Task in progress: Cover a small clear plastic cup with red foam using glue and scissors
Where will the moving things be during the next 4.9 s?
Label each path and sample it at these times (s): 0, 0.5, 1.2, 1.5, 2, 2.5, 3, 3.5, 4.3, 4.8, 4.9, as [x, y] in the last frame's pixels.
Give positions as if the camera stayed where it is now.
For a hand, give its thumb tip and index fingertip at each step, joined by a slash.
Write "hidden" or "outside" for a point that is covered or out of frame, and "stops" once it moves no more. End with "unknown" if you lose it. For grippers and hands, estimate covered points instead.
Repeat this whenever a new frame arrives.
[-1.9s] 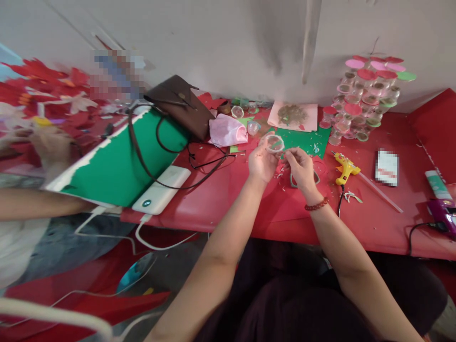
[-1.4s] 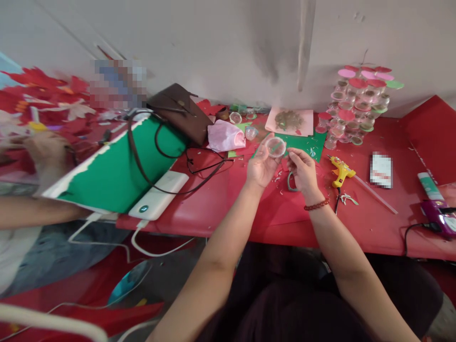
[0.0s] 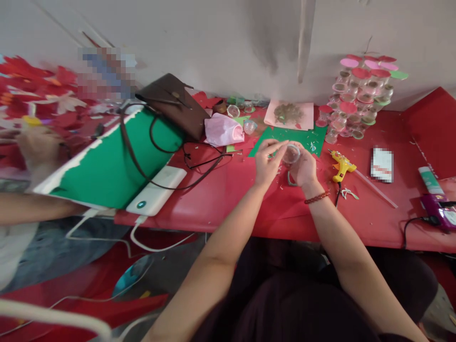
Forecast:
small clear plastic cup: [291, 154] [292, 158] [293, 160] [295, 160] [296, 160] [300, 157] [293, 153] stops
left hand: [288, 147]/[289, 142] [288, 148]/[288, 150] [286, 155]/[289, 158] [288, 155]/[291, 158] [290, 154]/[295, 156] [286, 151]/[289, 152] [282, 141]/[279, 156] [290, 150]/[287, 155] [292, 156]/[288, 162] [293, 155]/[290, 159] [294, 156]/[291, 160]
right hand: [295, 144]/[291, 146] [293, 143]/[291, 150] [293, 148]/[293, 157] [297, 147]/[295, 158] [299, 151]/[298, 156] [307, 148]/[301, 151] [299, 149]/[294, 147] [294, 148]/[289, 145] [295, 146]/[292, 149] stops

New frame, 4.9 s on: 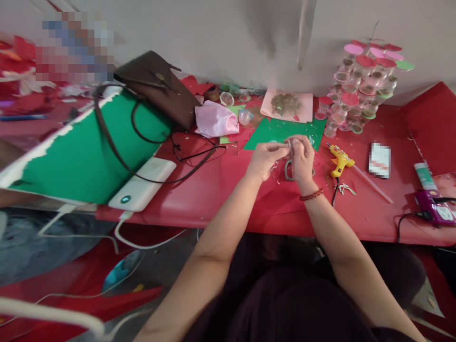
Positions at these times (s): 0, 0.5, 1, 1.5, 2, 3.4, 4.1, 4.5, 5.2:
small clear plastic cup: [293, 146] [291, 148] [292, 148] [291, 148] [291, 149] [291, 152] [291, 149] [291, 149] [287, 157]
left hand: [293, 149]/[290, 153] [291, 149]/[288, 154] [291, 147]/[286, 153] [288, 149]/[283, 155] [290, 147]/[284, 154] [282, 154]/[287, 156] [294, 151]/[287, 154] [292, 149]/[285, 154] [275, 135]/[274, 141]
right hand: [295, 137]/[289, 142] [294, 139]/[288, 144] [293, 138]/[288, 145] [292, 140]/[288, 147] [291, 139]/[288, 147] [296, 137]/[292, 145] [296, 138]/[290, 146] [296, 138]/[290, 146] [285, 138]/[280, 150]

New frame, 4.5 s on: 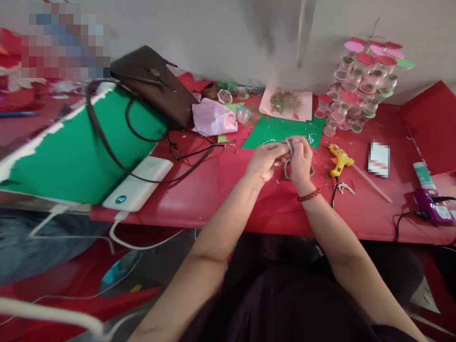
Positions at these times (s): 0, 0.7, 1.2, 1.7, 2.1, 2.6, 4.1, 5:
left hand: [291, 148]/[284, 153] [273, 133]/[273, 140] [262, 140]/[267, 140] [282, 138]/[282, 143] [278, 143]/[280, 148] [280, 139]/[280, 146] [291, 156]/[290, 164] [291, 156]/[290, 164]
right hand: [295, 136]/[289, 144] [284, 137]/[279, 149] [292, 139]/[283, 145] [289, 135]/[283, 147] [287, 138]/[285, 149] [290, 133]/[286, 148] [292, 142]/[295, 155] [295, 141]/[295, 154]

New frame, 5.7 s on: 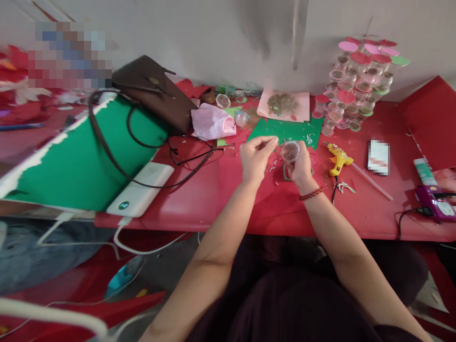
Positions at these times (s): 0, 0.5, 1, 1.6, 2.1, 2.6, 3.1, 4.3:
left hand: [277, 139]/[277, 140] [272, 143]/[274, 141] [292, 153]/[293, 158] [292, 152]/[291, 162] [291, 154]/[290, 161] [293, 155]/[291, 164] [291, 152]/[289, 160] [269, 142]/[271, 144]

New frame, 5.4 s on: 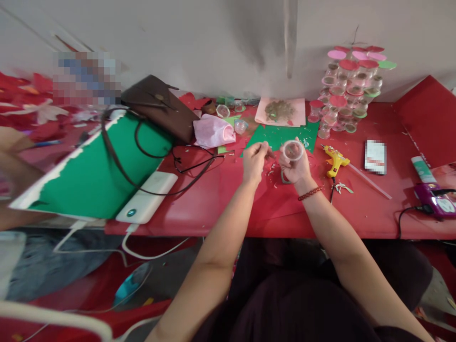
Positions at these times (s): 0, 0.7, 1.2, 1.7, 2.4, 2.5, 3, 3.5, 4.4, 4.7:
small clear plastic cup: [293, 151] [287, 150] [262, 147] [260, 148] [262, 139] [264, 138] [275, 144] [273, 147] stops
gray-handled scissors: [284, 176] [284, 176] [284, 176] [287, 170] [298, 148] [296, 151] [294, 157] stops
left hand: [267, 143]/[270, 152] [291, 158]/[288, 144] [270, 146]/[267, 141] [265, 144]/[260, 143] [261, 136]/[260, 132] [261, 135]/[262, 133] [276, 149]/[274, 138] [273, 155]/[271, 137] [270, 156]/[271, 142] [269, 157]/[271, 144]
right hand: [295, 131]/[290, 148] [293, 136]/[289, 146] [286, 142]/[286, 151] [287, 169]/[291, 160] [291, 159]/[299, 146] [290, 158]/[296, 149] [293, 167]/[293, 154] [295, 167]/[292, 155] stops

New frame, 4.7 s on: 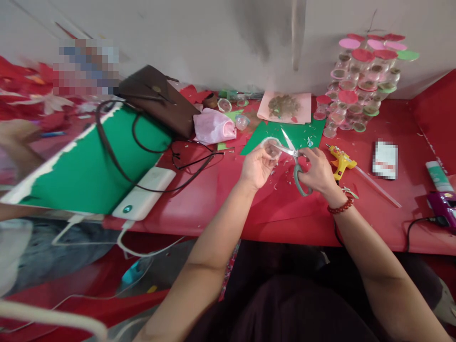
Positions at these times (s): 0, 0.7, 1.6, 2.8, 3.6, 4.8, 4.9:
small clear plastic cup: [272, 148] [275, 144] [273, 146] [273, 148] [274, 150] [281, 151] [282, 153]
gray-handled scissors: [297, 159] [301, 157] [303, 157] [299, 157] [298, 158] [291, 170] [292, 170]
left hand: [270, 157]/[273, 143] [276, 146]/[273, 135] [276, 156]/[275, 144] [273, 159]/[276, 147] [274, 160]/[277, 149] [278, 136]/[283, 147] [280, 138]/[284, 147]
right hand: [298, 171]/[296, 157] [301, 168]/[299, 154] [303, 168]/[299, 154] [300, 170]/[296, 155] [299, 170]/[295, 155] [297, 167]/[296, 172] [299, 161]/[294, 168]

